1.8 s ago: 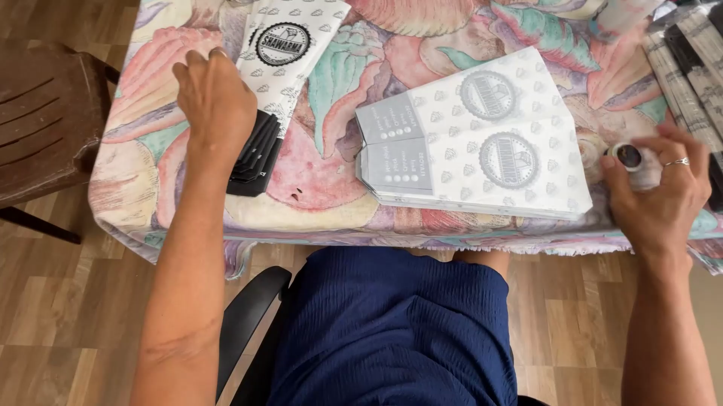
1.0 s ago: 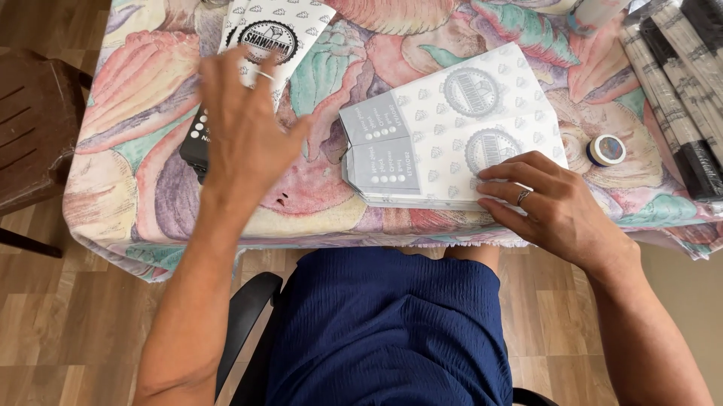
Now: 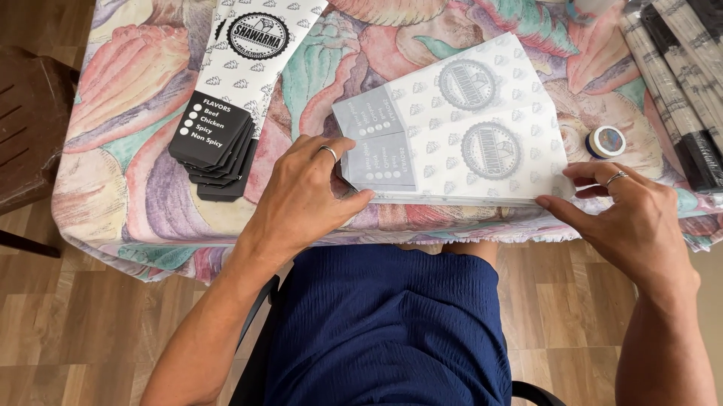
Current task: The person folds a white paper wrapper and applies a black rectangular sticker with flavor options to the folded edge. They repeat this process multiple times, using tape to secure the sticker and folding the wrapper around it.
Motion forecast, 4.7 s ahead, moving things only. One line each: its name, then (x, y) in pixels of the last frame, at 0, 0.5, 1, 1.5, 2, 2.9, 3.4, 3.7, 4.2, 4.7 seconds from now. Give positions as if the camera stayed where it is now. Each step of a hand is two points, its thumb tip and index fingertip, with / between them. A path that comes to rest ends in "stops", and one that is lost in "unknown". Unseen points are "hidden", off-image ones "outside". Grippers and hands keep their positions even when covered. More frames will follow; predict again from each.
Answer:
left hand: (367, 188)/(349, 141) (368, 190)/(351, 145) (371, 192)/(351, 157) stops
right hand: (545, 202)/(569, 180) (550, 198)/(571, 181) (547, 197)/(569, 183) (532, 192)/(555, 167) (427, 192)/(428, 179) (429, 186)/(427, 180) (419, 188)/(427, 179) (421, 189)/(428, 181) (424, 183)/(427, 180) (421, 190)/(428, 181)

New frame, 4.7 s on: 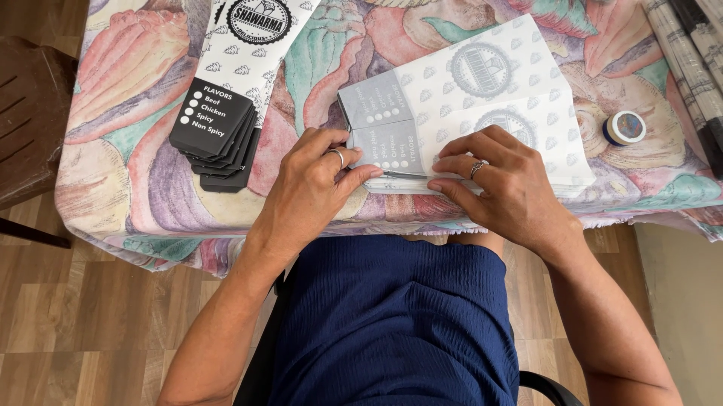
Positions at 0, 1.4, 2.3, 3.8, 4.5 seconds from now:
left hand: (375, 173)/(356, 151) (371, 177)/(357, 151) (382, 170)/(378, 147) (372, 165)/(365, 171) (370, 159)/(356, 161)

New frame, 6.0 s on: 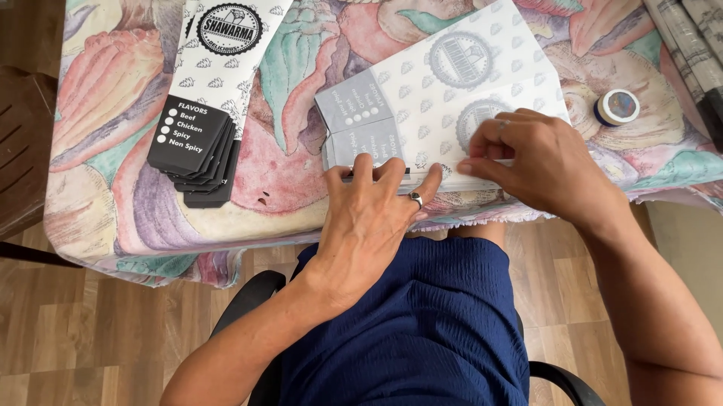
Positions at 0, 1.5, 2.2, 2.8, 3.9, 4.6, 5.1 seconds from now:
small round jar with white lid: (617, 108) (617, 108) (617, 108) (616, 104) (504, 165) (550, 160) (410, 174)
left hand: (389, 200)/(438, 167) (427, 234)/(465, 159) (419, 211)/(466, 161) (402, 199)/(460, 161) (400, 206)/(462, 163) (399, 197)/(462, 162) (418, 209)/(393, 165)
right hand: (464, 168)/(481, 156) (529, 162)/(534, 156) (536, 163)/(543, 153) (607, 118)/(629, 99) (502, 185)/(502, 167) (544, 179)/(549, 163) (407, 191)/(407, 157)

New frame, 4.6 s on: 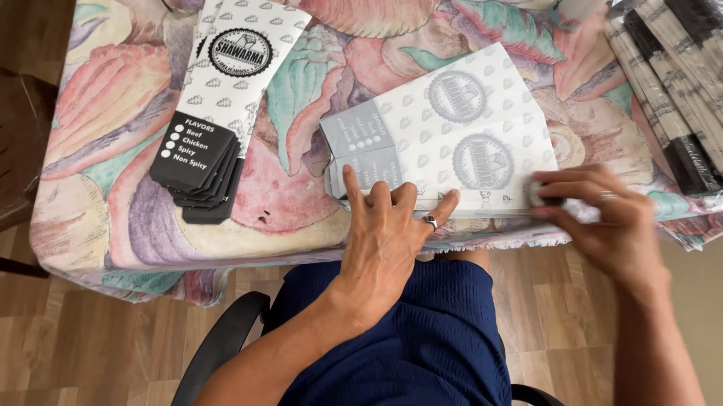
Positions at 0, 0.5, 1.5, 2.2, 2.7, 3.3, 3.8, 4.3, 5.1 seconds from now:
white and black shawarma paper wrapper: (444, 138) (447, 137) (445, 141) (445, 140) (445, 140) (446, 137) (478, 61) (445, 129) (445, 130)
small round jar with white lid: (542, 193) (413, 199) (366, 200) (300, 185) (285, 180) stops
left hand: (398, 219)/(460, 189) (416, 232)/(397, 189) (379, 208)/(374, 194) (307, 191)/(300, 168) (347, 186)/(334, 205) (373, 162)/(390, 161) (373, 212)/(383, 209) (384, 194)/(395, 160) (423, 215)/(392, 197)
right hand: (535, 210)/(540, 195) (408, 215)/(411, 182) (443, 207)/(442, 201) (443, 205)/(439, 198) (443, 195)/(446, 197) (435, 192)/(444, 192) (541, 96)/(534, 122) (429, 163)/(433, 182) (439, 63)/(443, 61)

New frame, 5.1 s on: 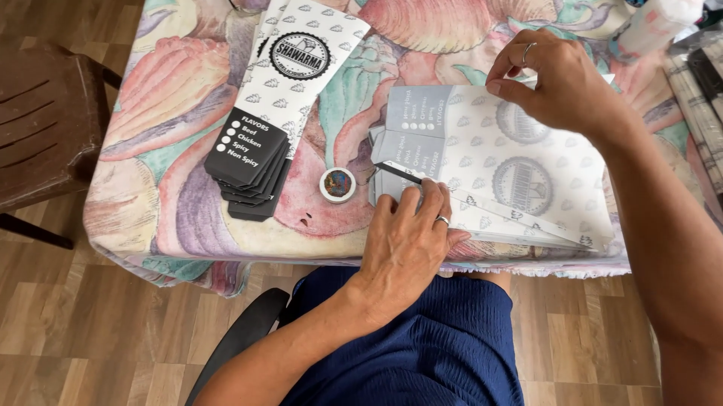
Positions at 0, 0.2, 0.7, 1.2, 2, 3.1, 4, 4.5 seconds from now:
white and black shawarma paper wrapper: (495, 152) (498, 160) (498, 155) (492, 188) (500, 184) (500, 181) stops
left hand: (463, 234)/(433, 213) (461, 233)/(434, 212) (466, 233)/(434, 216) (467, 236)/(436, 228) (411, 172)/(401, 188) (396, 163)/(423, 174) (409, 162)/(431, 177) (437, 182)/(435, 203)
right hand: (494, 84)/(498, 84) (499, 91)/(505, 100) (486, 84)/(490, 82) (485, 178)/(487, 180) (470, 199)/(471, 202) (562, 240)/(558, 227) (576, 240)/(583, 238) (578, 237)/(575, 230)

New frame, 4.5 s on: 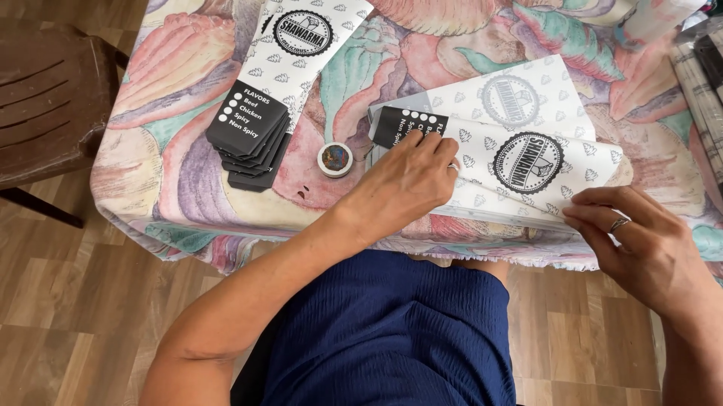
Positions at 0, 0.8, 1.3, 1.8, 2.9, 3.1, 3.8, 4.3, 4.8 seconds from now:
white and black shawarma paper wrapper: (495, 158) (498, 159) (485, 159) (480, 158) (487, 162) (486, 162) (487, 164) (484, 162) (490, 144)
small round jar with white lid: (334, 159) (331, 162) (441, 127) (487, 124) (629, 174) (574, 210) (496, 134) (479, 122) (641, 168)
left hand: (431, 161)/(429, 181) (462, 223)/(448, 189) (436, 211)/(468, 180) (443, 229)/(469, 175) (449, 245)/(476, 178) (449, 246)/(476, 177) (471, 251)/(476, 178) (455, 203)/(476, 183) (435, 137)/(520, 143)
right hand: (569, 218)/(566, 211) (339, 180)/(320, 158) (440, 142)/(436, 121) (490, 144)/(487, 126) (608, 184)/(629, 165) (560, 228)/(569, 208) (489, 158)/(484, 131) (468, 142)/(469, 123) (629, 172)/(638, 162)

